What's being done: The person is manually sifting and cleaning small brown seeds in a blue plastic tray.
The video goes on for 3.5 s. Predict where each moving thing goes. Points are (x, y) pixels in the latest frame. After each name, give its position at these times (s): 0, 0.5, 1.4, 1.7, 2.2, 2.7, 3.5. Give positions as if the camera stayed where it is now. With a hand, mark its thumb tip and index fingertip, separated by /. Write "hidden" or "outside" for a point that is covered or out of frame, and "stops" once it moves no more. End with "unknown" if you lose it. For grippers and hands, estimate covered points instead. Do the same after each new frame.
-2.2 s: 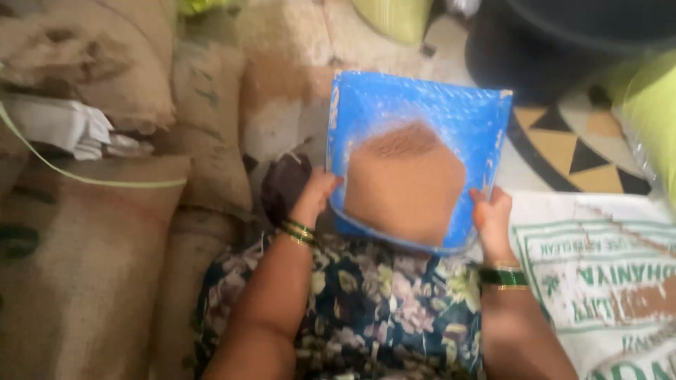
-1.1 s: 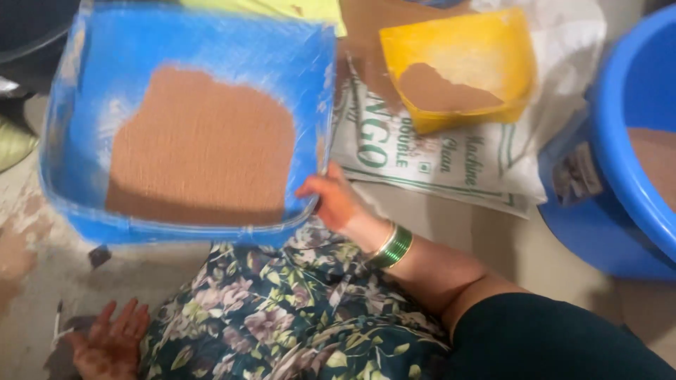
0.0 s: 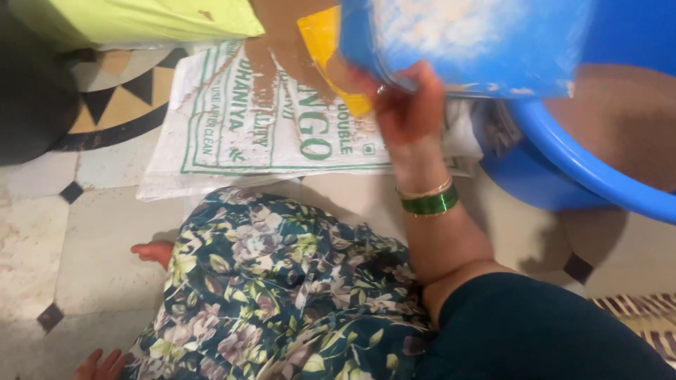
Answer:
blue woven winnowing tray: (465, 42) (166, 292) (148, 330) (151, 331) (148, 333) (153, 324) (176, 318)
yellow winnowing tray: (330, 58) (330, 58) (389, 52) (389, 53) (390, 57) (368, 73) (76, 175)
left hand: (84, 349)/(101, 336) outside/(99, 358) outside outside outside outside outside/(92, 376)
right hand: (405, 70)/(386, 55) (248, 237)/(249, 232) (400, 89)/(395, 94) (405, 78)/(394, 83) (408, 95)/(403, 92) (385, 122)/(375, 122) (217, 188)/(195, 154)

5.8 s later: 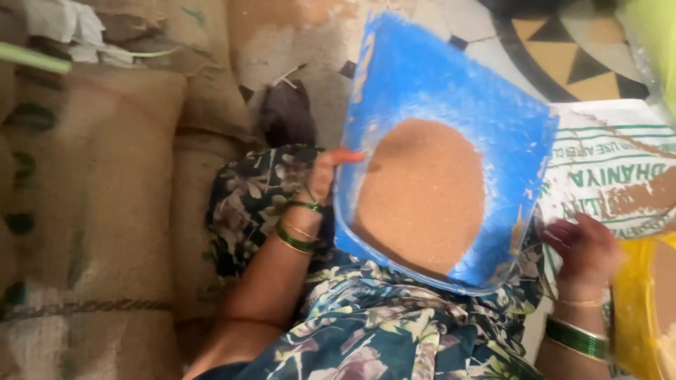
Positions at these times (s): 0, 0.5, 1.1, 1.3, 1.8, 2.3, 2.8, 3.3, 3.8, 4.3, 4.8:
blue woven winnowing tray: (441, 164) (428, 166) (426, 17) (397, 125) (408, 114) (435, 54) (456, 20) (453, 35) (437, 72) (434, 88) (418, 114)
left hand: (348, 164)/(363, 167) (323, 151)/(354, 151) (324, 77)/(324, 83) (330, 144)/(332, 152) (337, 141)/(332, 141) (334, 105)/(332, 105) (333, 96)/(334, 94) (339, 94)/(332, 77) (343, 115)/(345, 109) (340, 122)/(336, 117) (341, 139)/(342, 138)
right hand: (585, 220)/(578, 214) (505, 201)/(505, 206) (495, 103)/(499, 98) (460, 145)/(459, 142) (470, 142)/(471, 135) (500, 112)/(508, 97) (523, 103)/(526, 89) (518, 105)/(524, 88) (512, 119)/(506, 108) (514, 128)/(507, 141) (488, 140)/(482, 150)

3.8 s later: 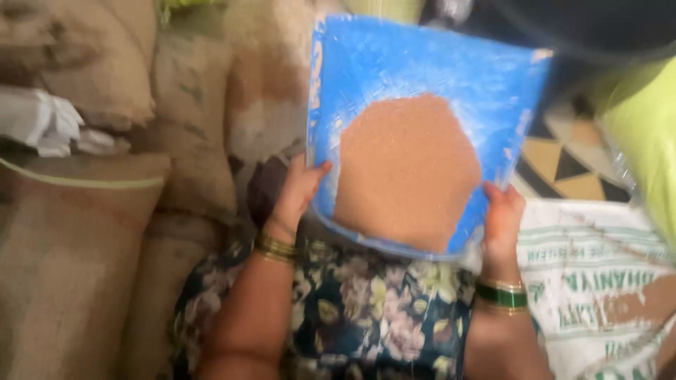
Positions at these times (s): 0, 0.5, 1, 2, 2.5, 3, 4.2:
blue woven winnowing tray: (420, 137) (417, 149) (401, 170) (401, 182) (399, 176) (413, 150) (406, 172)
left hand: (331, 167)/(333, 161) (328, 173)/(323, 167) (327, 187)/(328, 187) (336, 195)/(336, 188) (324, 199)/(322, 195) (326, 177)/(324, 164) (332, 192)/(334, 183)
right hand: (488, 185)/(481, 174) (489, 192)/(482, 202) (465, 199)/(460, 207) (466, 206)/(463, 202) (456, 205)/(455, 202) (480, 189)/(482, 182) (463, 202)/(462, 199)

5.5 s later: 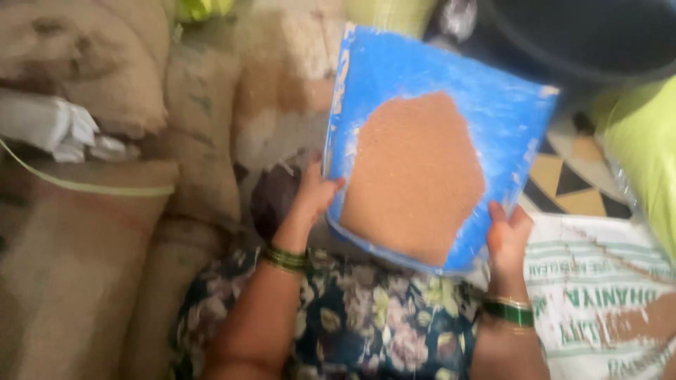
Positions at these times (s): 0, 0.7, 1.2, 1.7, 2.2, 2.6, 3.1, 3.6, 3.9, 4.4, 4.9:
blue woven winnowing tray: (433, 150) (422, 164) (427, 159) (435, 150) (429, 154) (425, 159) (418, 170) (436, 206) (437, 276) (435, 269) (437, 264)
left hand: (342, 179)/(333, 158) (342, 187)/(341, 184) (339, 180)/(341, 172) (341, 180)/(339, 177) (341, 176)/(338, 175) (343, 177)/(344, 177) (344, 181)/(348, 176) (337, 185)/(352, 191) (348, 208)/(362, 209) (365, 225)/(365, 208) (368, 227)/(372, 208)
right hand: (491, 204)/(489, 197) (481, 205)/(479, 198) (482, 202)/(481, 194) (488, 200)/(488, 191) (485, 203)/(485, 195) (483, 208)/(482, 201) (477, 212)/(474, 206) (519, 249)/(515, 235) (523, 322)/(519, 318) (500, 263)/(498, 252) (415, 223)/(414, 219)

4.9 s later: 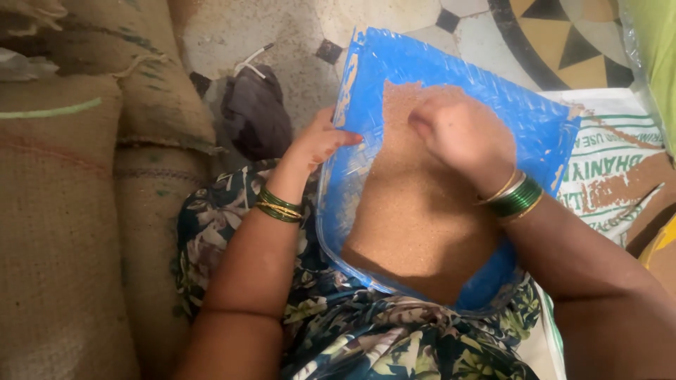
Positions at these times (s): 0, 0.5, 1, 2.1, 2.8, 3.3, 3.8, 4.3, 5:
left hand: (360, 139)/(363, 115) (356, 138)/(358, 118) (356, 139)/(358, 120) (362, 137)/(361, 113) (366, 132)/(367, 113) (372, 130)/(369, 116) (373, 118)/(369, 115) (373, 113)/(375, 115) (369, 117)/(371, 108)
right hand: (416, 127)/(413, 122) (487, 117)/(468, 108) (486, 113)/(473, 93) (492, 187)/(487, 187) (446, 133)/(428, 117) (390, 204)/(379, 193) (436, 115)/(454, 87) (365, 165)/(359, 153) (374, 197)/(354, 173)

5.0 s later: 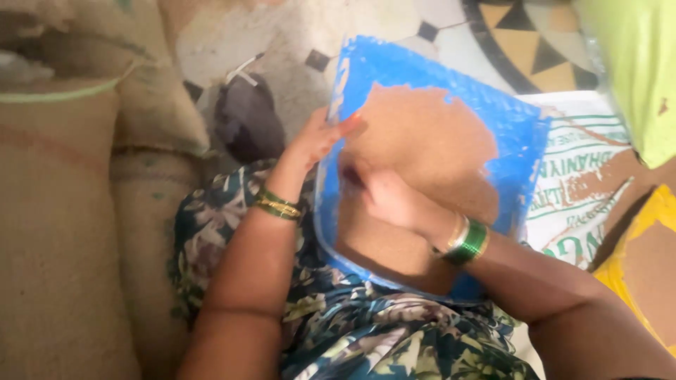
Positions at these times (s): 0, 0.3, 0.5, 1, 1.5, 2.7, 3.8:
right hand: (364, 195)/(344, 173) (424, 136)/(418, 98) (482, 148)/(474, 136) (429, 178)/(397, 139) (459, 178)/(455, 180) (412, 179)/(395, 172) (423, 165)/(394, 147)

